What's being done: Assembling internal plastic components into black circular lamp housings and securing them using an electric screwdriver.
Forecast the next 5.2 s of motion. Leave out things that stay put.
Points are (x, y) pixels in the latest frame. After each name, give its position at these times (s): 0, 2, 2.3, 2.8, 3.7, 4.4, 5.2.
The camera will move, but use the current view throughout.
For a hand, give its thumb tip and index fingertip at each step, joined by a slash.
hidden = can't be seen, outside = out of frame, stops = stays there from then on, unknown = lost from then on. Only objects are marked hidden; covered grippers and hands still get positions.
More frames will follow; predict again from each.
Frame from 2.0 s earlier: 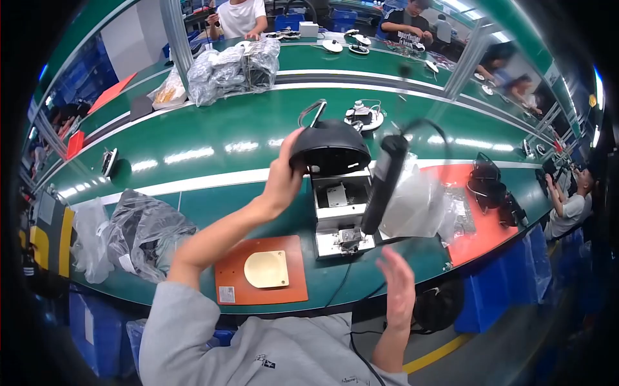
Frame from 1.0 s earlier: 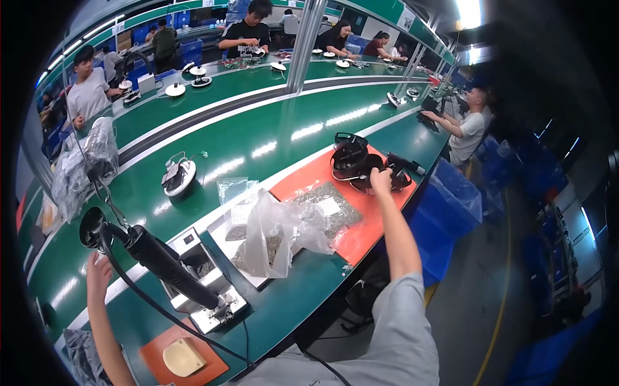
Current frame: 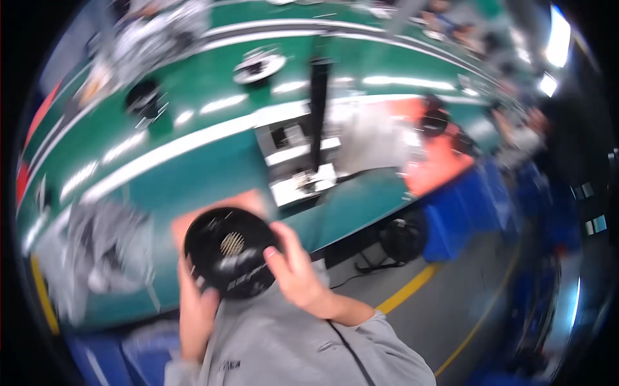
black round lamp housing: (231, 252) (225, 236) (226, 235) (226, 236) (223, 238) (220, 239) (217, 239)
clear bag of black plastic parts: (108, 246) (116, 236) (104, 235) (106, 236) (115, 236) stops
small black plastic plate: hidden hidden hidden hidden (153, 280) (179, 273) (219, 260)
left hand: (216, 277)/(195, 243) (71, 238)/(69, 242) (53, 221)/(54, 225) (51, 213)/(51, 216) (152, 281)/(152, 279) (217, 264)/(214, 246) (215, 269)/(219, 258)
right hand: (269, 250)/(272, 222) (249, 225)/(237, 200) (250, 225)/(240, 200) (250, 224)/(241, 200) (248, 226)/(240, 203) (251, 230)/(244, 206) (250, 233)/(245, 206)

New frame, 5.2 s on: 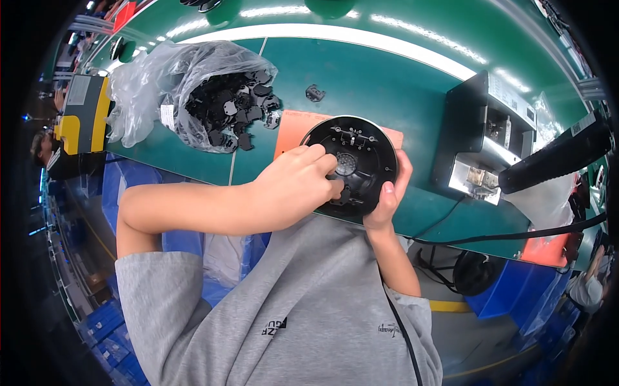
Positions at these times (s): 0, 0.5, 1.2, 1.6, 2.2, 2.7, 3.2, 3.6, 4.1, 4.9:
black round lamp housing: (349, 166) (351, 168) (328, 163) (363, 171) (346, 164) (346, 162) (349, 174) (349, 169) stops
small black plastic plate: hidden hidden hidden (244, 153) (222, 141) (259, 146) (349, 135) stops
left hand: (324, 195)/(337, 185) (327, 198)/(321, 191) (230, 151)/(229, 134) (250, 162)/(244, 149) (220, 141)/(220, 132) (249, 141)/(254, 132) (331, 141)/(341, 131) (352, 138)/(354, 131) (340, 162)/(346, 147) (340, 157)/(352, 147)
right hand: (389, 184)/(397, 148) (389, 182)/(395, 149) (367, 176)/(372, 144) (399, 185)/(403, 151) (375, 177)/(377, 143) (375, 175)/(381, 142) (389, 188)/(394, 152) (389, 183)/(393, 148) (390, 184)/(398, 155) (439, 222)/(458, 207)

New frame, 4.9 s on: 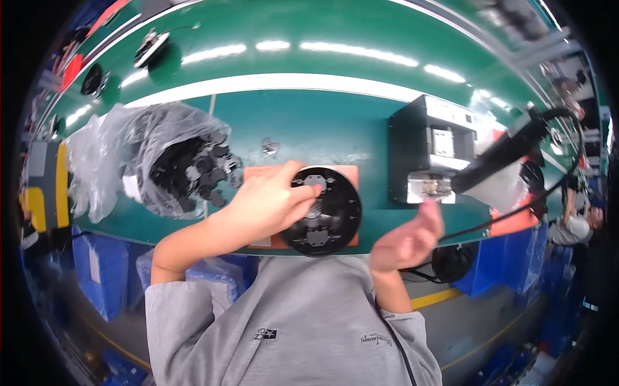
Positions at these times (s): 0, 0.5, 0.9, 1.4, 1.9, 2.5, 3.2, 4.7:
small black plastic plate: (315, 183) (317, 183) (316, 180) (323, 182) (325, 182) (328, 182) (322, 182) (320, 183)
black electric screwdriver: (498, 154) (505, 170) (503, 217) (473, 243) (388, 193) (389, 183) (495, 230) (489, 217)
left hand: (308, 203)/(316, 191) (303, 198)/(313, 190) (299, 193)/(312, 185) (306, 196)/(316, 185) (315, 202)/(315, 191) (308, 200)/(318, 190) (303, 196)/(314, 188) (302, 196)/(309, 190)
right hand: (408, 235)/(420, 218) (539, 189)/(500, 123) (530, 252)/(526, 185) (503, 297)/(513, 212) (457, 251)/(421, 120) (456, 255)/(408, 136) (521, 263)/(515, 199) (528, 263)/(518, 190)

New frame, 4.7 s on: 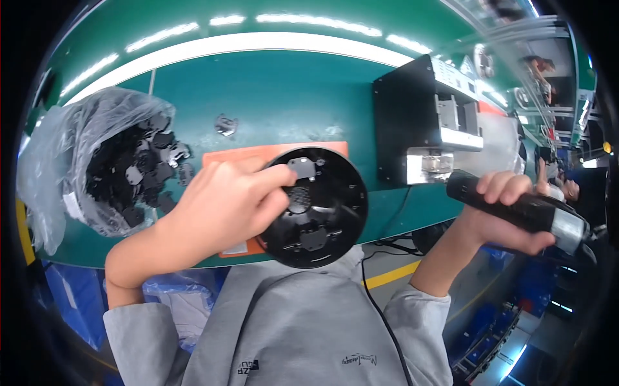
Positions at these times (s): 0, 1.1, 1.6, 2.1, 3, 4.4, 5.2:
black electric screwdriver: (516, 207) (473, 164) (545, 181) (518, 210) (430, 143) (487, 221) (429, 153)
left hand: (278, 189)/(287, 179) (279, 204)/(274, 193) (278, 205)/(274, 190) (272, 205)/(282, 185) (278, 208)/(288, 185) (279, 205)/(276, 192) (280, 202)/(278, 189)
right hand: (551, 257)/(546, 179) (545, 242)/(494, 75) (583, 247)/(578, 143) (544, 256)/(542, 187) (518, 224)/(416, 58) (528, 300)/(520, 145) (490, 239)/(390, 94)

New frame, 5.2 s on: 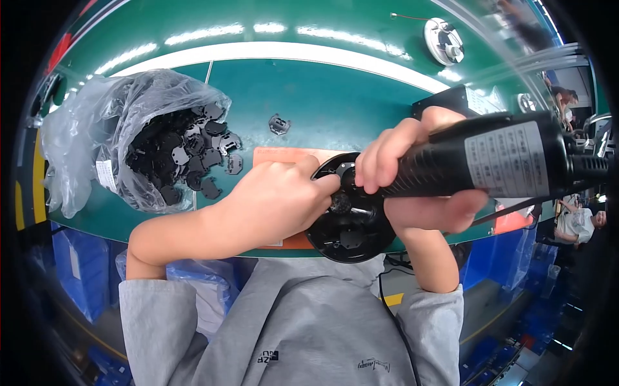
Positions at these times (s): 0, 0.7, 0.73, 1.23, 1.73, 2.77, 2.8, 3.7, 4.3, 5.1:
black electric screwdriver: (464, 162) (513, 228) (515, 233) (520, 259) (484, 252) (508, 217) (509, 224) (463, 277) (518, 218) (461, 270)
left hand: (322, 201)/(322, 189) (311, 192)/(325, 181) (311, 192)/(325, 181) (317, 194)/(325, 183) (313, 195)/(326, 183) (319, 260)/(339, 240) (320, 260)/(341, 240) (315, 261)/(330, 246) stops
right hand: (507, 232)/(438, 115) (540, 257)/(531, 198) (541, 265)/(536, 204) (542, 312)/(553, 227) (506, 311)/(497, 199) (537, 246)/(525, 187) (538, 261)/(531, 196) (467, 335)/(465, 232) (543, 247)/(532, 193) (473, 329)/(465, 225)

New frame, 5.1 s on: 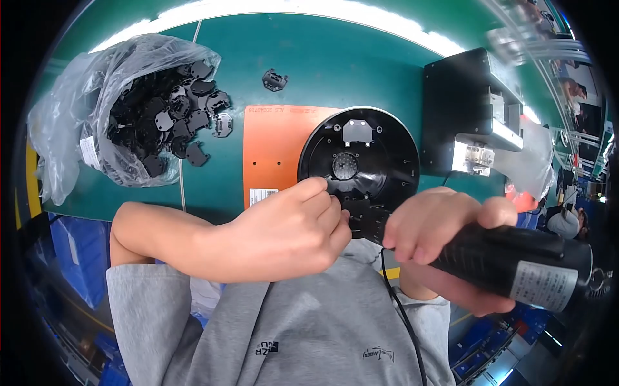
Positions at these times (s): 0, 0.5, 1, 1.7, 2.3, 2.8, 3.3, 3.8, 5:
black round lamp housing: (358, 173) (347, 172) (349, 172) (359, 171) (356, 159) outside outside stops
black round lamp housing: hidden hidden hidden hidden hidden (590, 215) (532, 153) (554, 222) (372, 180)
black electric screwdriver: (484, 255) (527, 245) (529, 222) (504, 223) (488, 176) (554, 122) stops
left hand: (316, 235)/(329, 218) (317, 237)/(333, 215) (320, 236)/(337, 214) (320, 230)/(335, 215) (327, 232)/(329, 221) outside (360, 16)/(367, 10) (461, 380)/(480, 370) (316, 179)/(300, 124)
right hand: (496, 326)/(506, 202) (550, 298)/(561, 210) (550, 258)/(554, 194) (535, 303)/(537, 180) (539, 268)/(468, 119) (532, 278)/(537, 264) (538, 176)/(535, 184) (559, 233)/(556, 213) (412, 189)/(408, 142)

